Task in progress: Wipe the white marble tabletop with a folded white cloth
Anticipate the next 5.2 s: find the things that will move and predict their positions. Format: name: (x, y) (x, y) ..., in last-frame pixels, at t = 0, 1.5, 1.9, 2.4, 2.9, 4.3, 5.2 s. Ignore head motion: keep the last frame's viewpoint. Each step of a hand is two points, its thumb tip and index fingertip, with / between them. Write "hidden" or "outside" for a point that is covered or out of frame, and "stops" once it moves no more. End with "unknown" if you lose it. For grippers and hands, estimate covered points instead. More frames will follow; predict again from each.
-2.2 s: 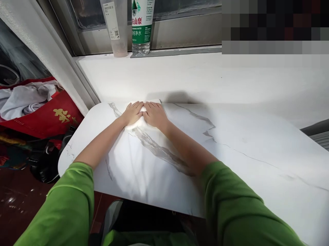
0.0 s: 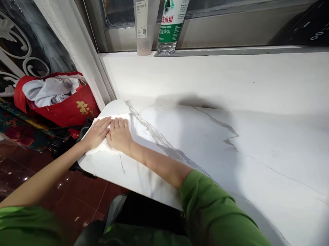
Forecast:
folded white cloth: (109, 135) (139, 166) (152, 134) (176, 125) (191, 182) (224, 190) (221, 125)
left hand: (108, 129)/(113, 121) (139, 159)/(140, 143) (151, 131)/(154, 121) (176, 120)/(180, 112) (193, 176)/(193, 156) (231, 186)/(228, 161) (226, 121)/(225, 111)
right hand: (108, 132)/(113, 121) (143, 162)/(139, 146) (155, 133)/(151, 123) (180, 123)/(176, 114) (195, 180)/(188, 158) (237, 190)/(224, 163) (229, 123)/(222, 113)

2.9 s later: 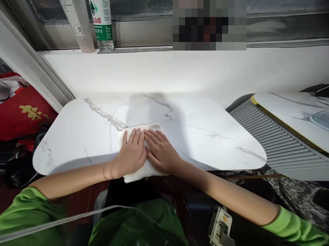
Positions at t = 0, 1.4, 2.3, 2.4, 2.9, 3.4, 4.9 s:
folded white cloth: (144, 152) (165, 149) (161, 107) (164, 113) (219, 149) (211, 118) (179, 129)
left hand: (144, 147)/(144, 133) (168, 145)/(166, 130) (162, 103)/(162, 97) (165, 108)/(165, 101) (222, 146)/(215, 130) (213, 113)/(208, 104) (182, 124)/(181, 114)
right hand: (146, 149)/(141, 135) (170, 146)/(162, 132) (165, 104)/(161, 98) (168, 109)/(163, 102) (225, 146)/(213, 132) (214, 114)/(205, 106) (184, 125)/(178, 115)

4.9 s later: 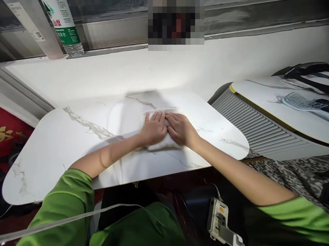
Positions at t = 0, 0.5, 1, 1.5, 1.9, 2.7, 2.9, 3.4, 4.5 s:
folded white cloth: (163, 129) (149, 103) (150, 140) (137, 136) (128, 106) (120, 155) (114, 161) (109, 113) (56, 176)
left hand: (165, 125)/(164, 114) (148, 99)/(149, 93) (148, 135)/(149, 123) (135, 130)/(136, 121) (126, 99)/(129, 98) (118, 146)/(121, 133) (112, 154)/(113, 140) (107, 107)/(110, 102) (51, 171)/(59, 153)
right hand: (167, 125)/(161, 116) (152, 99)/(147, 95) (152, 136)/(147, 125) (138, 132)/(134, 123) (129, 103)/(126, 100) (121, 151)/(120, 136) (114, 159)/(111, 146) (109, 110)/(109, 106) (51, 178)/(55, 157)

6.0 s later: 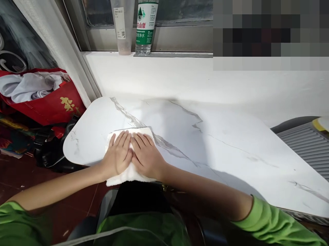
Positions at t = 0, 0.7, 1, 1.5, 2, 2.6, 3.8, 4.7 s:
folded white cloth: (131, 155) (144, 108) (148, 117) (168, 162) (165, 115) (180, 129) (234, 113) (217, 163)
left hand: (129, 148)/(130, 135) (143, 103)/(147, 98) (147, 113)/(149, 107) (169, 154)/(171, 139) (166, 111)/(167, 105) (182, 123)/(181, 115) (241, 107)/(237, 101) (221, 156)/(220, 142)
right hand: (131, 153)/(129, 139) (146, 105)/(143, 100) (150, 116)/(147, 109) (171, 159)/(165, 142) (169, 113)/(164, 108) (185, 126)/(179, 118) (243, 111)/(233, 105) (225, 158)/(216, 144)

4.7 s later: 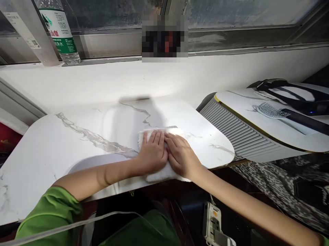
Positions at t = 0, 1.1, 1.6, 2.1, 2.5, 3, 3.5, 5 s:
folded white cloth: (164, 154) (143, 144) (127, 137) (121, 115) (121, 141) (104, 154) (102, 122) (71, 130)
left hand: (164, 147)/(163, 134) (142, 139)/(144, 129) (126, 132)/(127, 123) (119, 112)/(121, 106) (119, 137)/(121, 127) (100, 149)/(102, 137) (99, 119)/(102, 113) (68, 128)/(72, 120)
right hand: (167, 148)/(160, 137) (144, 142)/(140, 131) (129, 134)/(124, 128) (123, 113)/(119, 110) (122, 138)/(120, 129) (104, 152)/(99, 142) (103, 119)/(99, 116) (71, 128)/(69, 123)

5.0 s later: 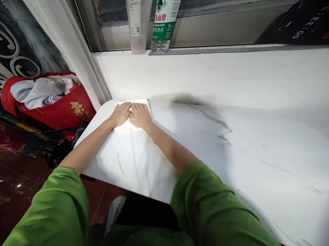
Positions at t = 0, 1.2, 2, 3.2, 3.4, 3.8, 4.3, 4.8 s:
folded white cloth: (130, 115) (161, 117) (198, 141) outside (314, 153) (278, 125) (251, 174) (223, 144)
left hand: (129, 111)/(132, 105) (161, 113)/(163, 106) (200, 135)/(200, 123) outside (321, 146)/(317, 132) (289, 118)/(287, 110) (259, 170)/(257, 150) (225, 136)/(229, 126)
right hand: (132, 113)/(130, 107) (164, 115)/(160, 108) (205, 139)/(195, 128) outside/(328, 166) (324, 149)/(307, 134) (288, 123)/(278, 112) (263, 174)/(252, 152) (231, 142)/(224, 130)

